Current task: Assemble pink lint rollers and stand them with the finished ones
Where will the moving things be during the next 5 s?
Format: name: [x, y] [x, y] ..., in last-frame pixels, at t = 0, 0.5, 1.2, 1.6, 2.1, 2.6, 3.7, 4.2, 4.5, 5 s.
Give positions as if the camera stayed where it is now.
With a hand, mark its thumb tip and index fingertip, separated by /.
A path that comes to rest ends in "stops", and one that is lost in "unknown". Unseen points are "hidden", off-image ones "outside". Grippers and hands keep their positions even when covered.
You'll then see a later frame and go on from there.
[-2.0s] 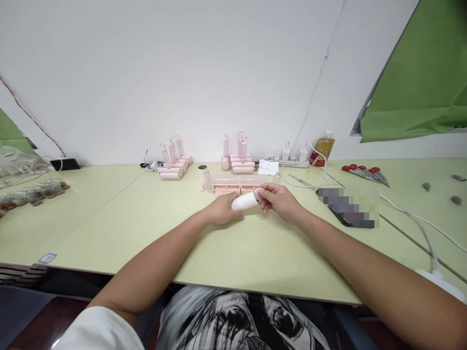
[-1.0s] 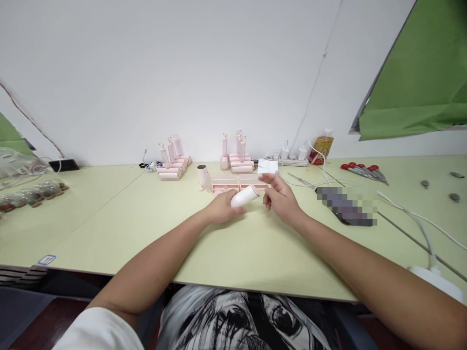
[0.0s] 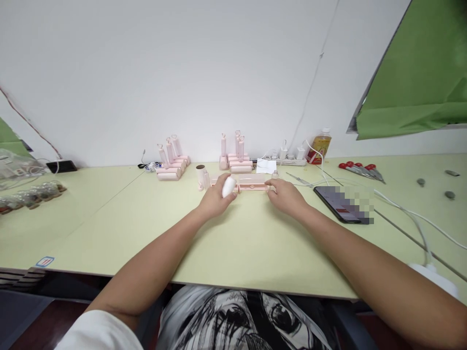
white lint paper roll: [229, 187] [230, 188] [221, 188] [222, 188] [225, 190] [228, 193] [236, 204] [236, 205] [237, 206] [237, 210]
pink roller housing: [252, 187] [253, 187] [253, 187] [253, 197] [251, 199] [245, 200] [245, 220] [239, 225] stops
left hand: [235, 193]/[229, 175] [237, 195]/[231, 177] [227, 181]/[222, 174] [228, 182]/[224, 175] [232, 184]/[228, 177] [235, 187]/[231, 179] [240, 194]/[241, 190] [243, 195]/[241, 191] [244, 198]/[243, 194] [246, 202]/[245, 198]
right hand: [271, 191]/[264, 185] [269, 199]/[265, 190] [265, 201]/[264, 197] [269, 202]/[273, 208] [265, 198]/[262, 193] [254, 204]/[249, 196] [249, 206]/[252, 210] [249, 207]/[246, 207] [250, 207]/[252, 214] [251, 207]/[253, 214]

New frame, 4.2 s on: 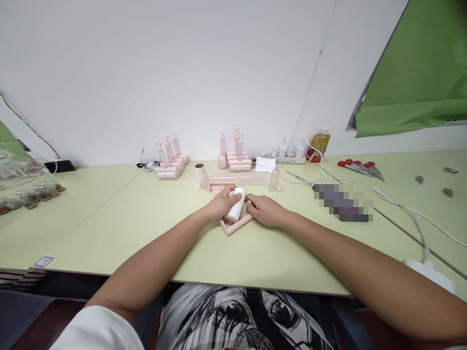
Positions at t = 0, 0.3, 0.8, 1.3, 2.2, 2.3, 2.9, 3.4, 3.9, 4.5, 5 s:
white lint paper roll: [235, 204] [236, 205] [236, 208] [237, 208] [238, 206] [238, 207] [240, 203] [243, 198] [240, 199] [237, 200] [236, 201]
pink roller housing: [239, 224] [240, 224] [241, 225] [242, 224] [243, 222] [243, 222] [245, 216] [245, 208] [245, 210] [240, 209] [240, 210]
left hand: [242, 194]/[240, 190] [243, 196]/[242, 192] [246, 201]/[245, 197] [246, 202]/[246, 198] [247, 198]/[247, 196] [247, 198]/[247, 194] [247, 207]/[247, 197] [247, 206]/[249, 195] [249, 204]/[240, 202] [247, 211]/[234, 206] [247, 212]/[235, 206]
right hand: [248, 206]/[245, 206] [249, 205]/[251, 212] [250, 206]/[253, 212] [250, 204]/[254, 211] [251, 202]/[253, 209] [250, 203]/[251, 208] [252, 203]/[250, 199] [248, 192]/[249, 201] [245, 196]/[254, 207] [243, 201]/[253, 207] [242, 201]/[254, 206]

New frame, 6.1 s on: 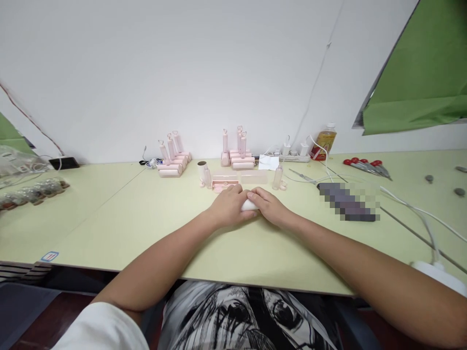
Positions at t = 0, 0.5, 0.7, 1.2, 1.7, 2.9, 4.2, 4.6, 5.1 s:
white lint paper roll: [248, 205] [248, 205] [248, 206] [241, 195] [239, 193] [234, 192] hidden hidden hidden
pink roller housing: hidden hidden hidden [248, 201] [238, 208] [232, 206] [223, 219] stops
translucent pink roller handle: [277, 178] [277, 178] [277, 178] [278, 176] [279, 175] [252, 187] [244, 191] [245, 192] [243, 199]
small pink handle cap with loop: [283, 187] [283, 187] [283, 187] hidden hidden hidden [261, 187] [257, 188] [258, 199]
left hand: [257, 214]/[250, 200] [257, 213]/[250, 200] [257, 213]/[250, 200] [251, 203]/[243, 193] [248, 198]/[242, 188] [241, 201]/[234, 194] [246, 194]/[244, 192] [247, 197]/[243, 197] [249, 207]/[238, 206]
right hand: [248, 194]/[249, 200] [249, 196]/[247, 199] [249, 196]/[247, 198] [270, 176]/[272, 173] [272, 181]/[277, 177] [258, 192]/[259, 192] [262, 188]/[258, 178] [257, 189]/[256, 181] [253, 203]/[261, 209]

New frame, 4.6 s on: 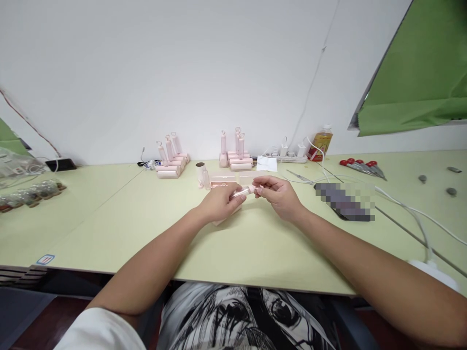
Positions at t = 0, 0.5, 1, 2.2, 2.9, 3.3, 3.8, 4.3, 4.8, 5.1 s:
white lint paper roll: hidden hidden hidden [231, 202] [212, 181] [212, 181] [214, 182] [221, 183] [260, 157] [274, 153]
pink roller housing: [220, 220] [219, 220] hidden [230, 213] [221, 182] [220, 182] [222, 185] [227, 190] [263, 166] [276, 162]
translucent pink roller handle: [243, 193] [241, 200] [241, 206] [252, 174] [246, 184] [245, 186] [241, 190] [240, 195] [269, 176] [280, 185]
small pink handle cap with loop: [255, 189] [255, 199] [252, 207] hidden hidden hidden hidden hidden hidden [286, 204]
translucent roller cover: [247, 178] [247, 178] [247, 178] [247, 178] [247, 178] [247, 178] [247, 178] [247, 178] [256, 176] [259, 176]
left hand: [244, 197]/[241, 198] [246, 208]/[236, 207] [232, 209]/[231, 211] [237, 217]/[228, 203] [222, 173]/[222, 176] [221, 173]/[221, 175] [225, 176]/[222, 175] [233, 184]/[228, 180] [242, 159]/[238, 167] [253, 180]/[252, 170]
right hand: [255, 190]/[253, 182] [251, 204]/[259, 210] [248, 211]/[262, 217] [266, 177]/[264, 180] [262, 185]/[257, 186] [262, 183]/[254, 187] [254, 193]/[246, 190] [248, 206]/[239, 196] [265, 178]/[267, 169] [273, 170]/[275, 169]

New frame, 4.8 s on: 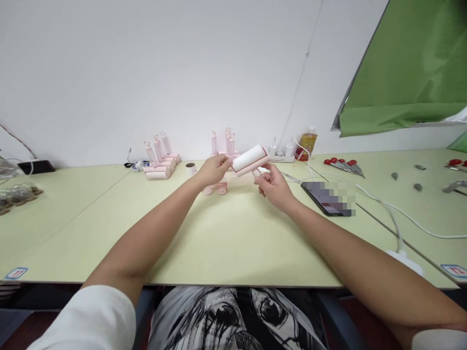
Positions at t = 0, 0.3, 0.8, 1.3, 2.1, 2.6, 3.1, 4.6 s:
white lint paper roll: [249, 157] [263, 154] [247, 163] [244, 168] [243, 170] [245, 168] hidden hidden
pink roller housing: [252, 166] [265, 162] [251, 172] [248, 175] [247, 177] [250, 177] [248, 174] hidden
translucent pink roller handle: [258, 176] [268, 184] [261, 193] [260, 196] [260, 198] [261, 201] [264, 166] [219, 126]
small pink handle cap with loop: hidden [275, 202] [272, 211] [272, 213] [271, 215] [270, 218] [275, 159] [217, 112]
translucent roller cover: [246, 177] [249, 176] [237, 149] [240, 156] [241, 159] [244, 165] [245, 177] hidden
left hand: [231, 159]/[228, 167] [243, 180]/[242, 171] [236, 149]/[235, 148] [238, 160]/[239, 157] [237, 161]/[240, 156] [241, 178]/[246, 163] [251, 178]/[246, 175] [227, 153]/[218, 146]
right hand: [254, 178]/[256, 169] [262, 170]/[264, 169] [253, 181]/[253, 179] [251, 183]/[248, 181] [249, 182]/[248, 183] [246, 183]/[248, 186] [266, 168]/[256, 178] [258, 176]/[258, 179]

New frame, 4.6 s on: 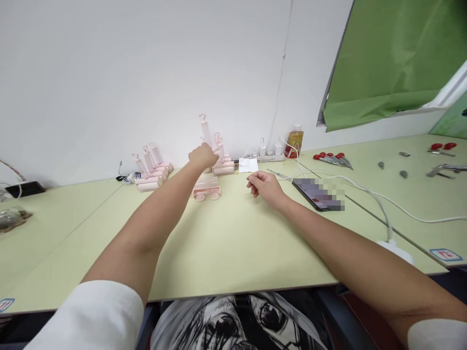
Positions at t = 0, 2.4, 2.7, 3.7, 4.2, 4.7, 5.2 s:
translucent pink roller handle: [206, 132] [195, 149] stops
small pink handle cap with loop: [203, 119] [193, 140] stops
white lint paper roll: hidden hidden hidden [163, 164] [198, 209] [207, 209] [210, 207]
round pink end cap: [214, 195] [214, 195] [214, 195] [218, 206] [218, 210] [221, 212] hidden
left hand: [217, 158]/[209, 152] [213, 167]/[208, 160] [215, 165]/[213, 155] [168, 157]/[166, 159] [208, 197]/[202, 191] [219, 214]/[215, 193] [220, 218]/[219, 203]
right hand: [248, 179]/[249, 182] [239, 188]/[238, 190] [237, 194]/[236, 197] [221, 218]/[217, 217] [218, 216]/[215, 207] [224, 210]/[221, 200] [224, 212]/[225, 211]

